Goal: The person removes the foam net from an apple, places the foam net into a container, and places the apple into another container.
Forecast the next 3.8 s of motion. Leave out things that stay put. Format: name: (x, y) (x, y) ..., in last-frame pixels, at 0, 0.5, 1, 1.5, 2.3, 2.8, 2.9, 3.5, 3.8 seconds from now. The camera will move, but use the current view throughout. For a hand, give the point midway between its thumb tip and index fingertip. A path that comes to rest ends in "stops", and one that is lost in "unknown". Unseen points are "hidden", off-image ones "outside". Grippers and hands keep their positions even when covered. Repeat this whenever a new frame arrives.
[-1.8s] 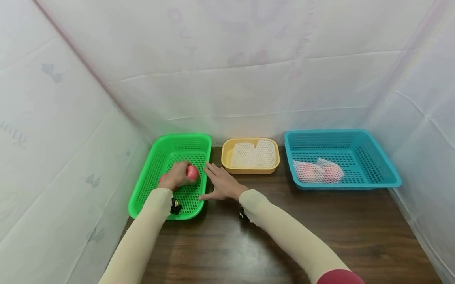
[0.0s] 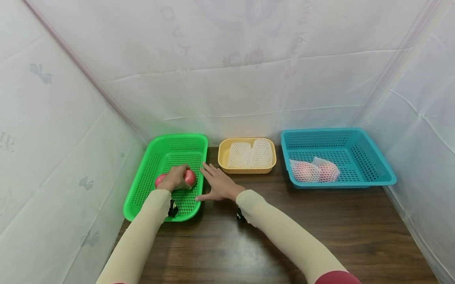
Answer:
left hand: (184, 178) (185, 176) (184, 173) (182, 168) (183, 155) (188, 152) (190, 152) (199, 152) unknown

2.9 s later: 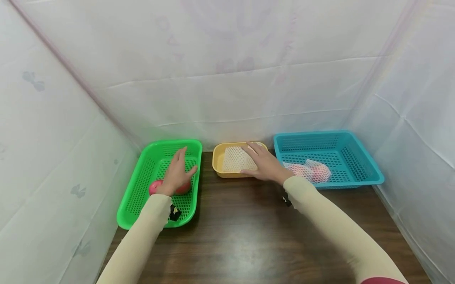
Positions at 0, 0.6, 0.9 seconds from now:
right hand: (236, 159) (252, 153) unknown

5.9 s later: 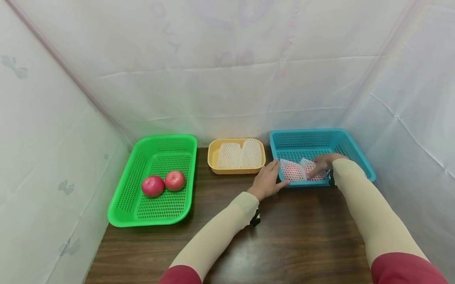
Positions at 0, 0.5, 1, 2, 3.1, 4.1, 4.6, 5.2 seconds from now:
red apple: (316, 170) (316, 171) (316, 170) (323, 160) (324, 152) (316, 154) (313, 155) (308, 154)
white foam net: (311, 169) (312, 169) (311, 168) (318, 160) (319, 152) (310, 154) (307, 154) (302, 154)
left hand: (279, 172) (280, 172) (280, 173) (279, 173) (275, 169) (263, 169) (254, 168) (246, 169)
right hand: (306, 168) (306, 168) (305, 167) (316, 157) (317, 152) (308, 152) (306, 154) (301, 154)

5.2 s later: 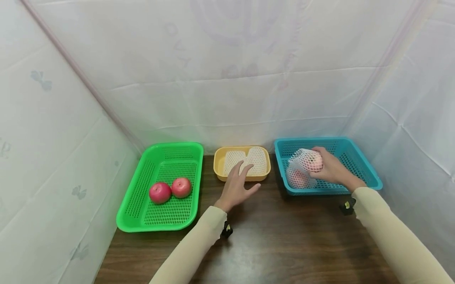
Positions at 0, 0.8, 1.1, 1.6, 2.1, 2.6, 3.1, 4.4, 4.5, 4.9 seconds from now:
red apple: (313, 161) (295, 163) (288, 164) (279, 166) (270, 170) (261, 175) (255, 178) (247, 188) (247, 189) (246, 191)
white foam net: (306, 161) (289, 163) (282, 164) (274, 166) (266, 170) (257, 175) (251, 178) (244, 188) (244, 189) (242, 192)
left hand: (251, 175) (242, 176) (239, 176) (236, 177) (231, 176) (228, 177) (225, 178) (221, 180) stops
right hand: (306, 161) (288, 162) (279, 163) (271, 165) (262, 170) (253, 175) (247, 178) (241, 188) (240, 189) (239, 192)

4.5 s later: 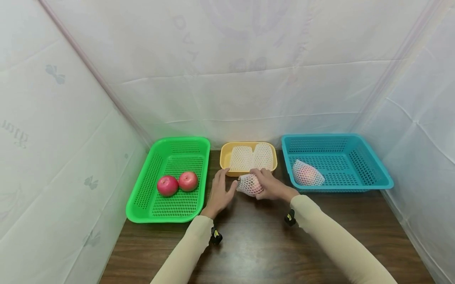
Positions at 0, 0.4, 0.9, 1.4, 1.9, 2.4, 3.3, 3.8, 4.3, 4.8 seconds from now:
red apple: (253, 185) (252, 187) (250, 190) (251, 190) (250, 190) (251, 190) (257, 188) (262, 187) (266, 186) (267, 186)
white foam net: (250, 185) (248, 187) (247, 190) (247, 190) (247, 190) (247, 190) (253, 186) (259, 185) (264, 186) (264, 186)
left hand: (227, 175) (227, 176) (226, 176) (226, 177) (225, 178) (225, 179) (227, 181) (228, 180) (232, 179) (243, 177)
right hand: (246, 184) (245, 187) (244, 190) (244, 191) (244, 191) (244, 190) (249, 187) (255, 186) (262, 185) (264, 185)

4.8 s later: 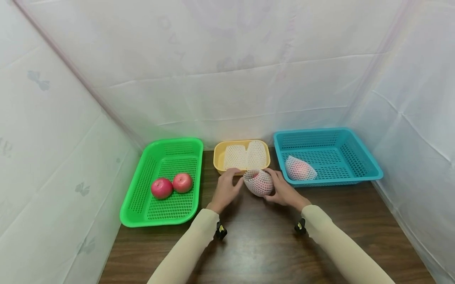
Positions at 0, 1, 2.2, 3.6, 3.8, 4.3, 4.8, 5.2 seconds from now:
red apple: (262, 184) (262, 185) (258, 186) (247, 187) (246, 187) (242, 186) (235, 186) (232, 188)
white foam net: (259, 183) (262, 185) (260, 186) (253, 188) (252, 188) (251, 187) stops
left hand: (237, 175) (253, 181) (251, 184) (241, 186) (241, 186) (238, 186) (233, 188) (228, 189)
right hand: (259, 182) (259, 184) (256, 185) (250, 187) (250, 187) (251, 186) stops

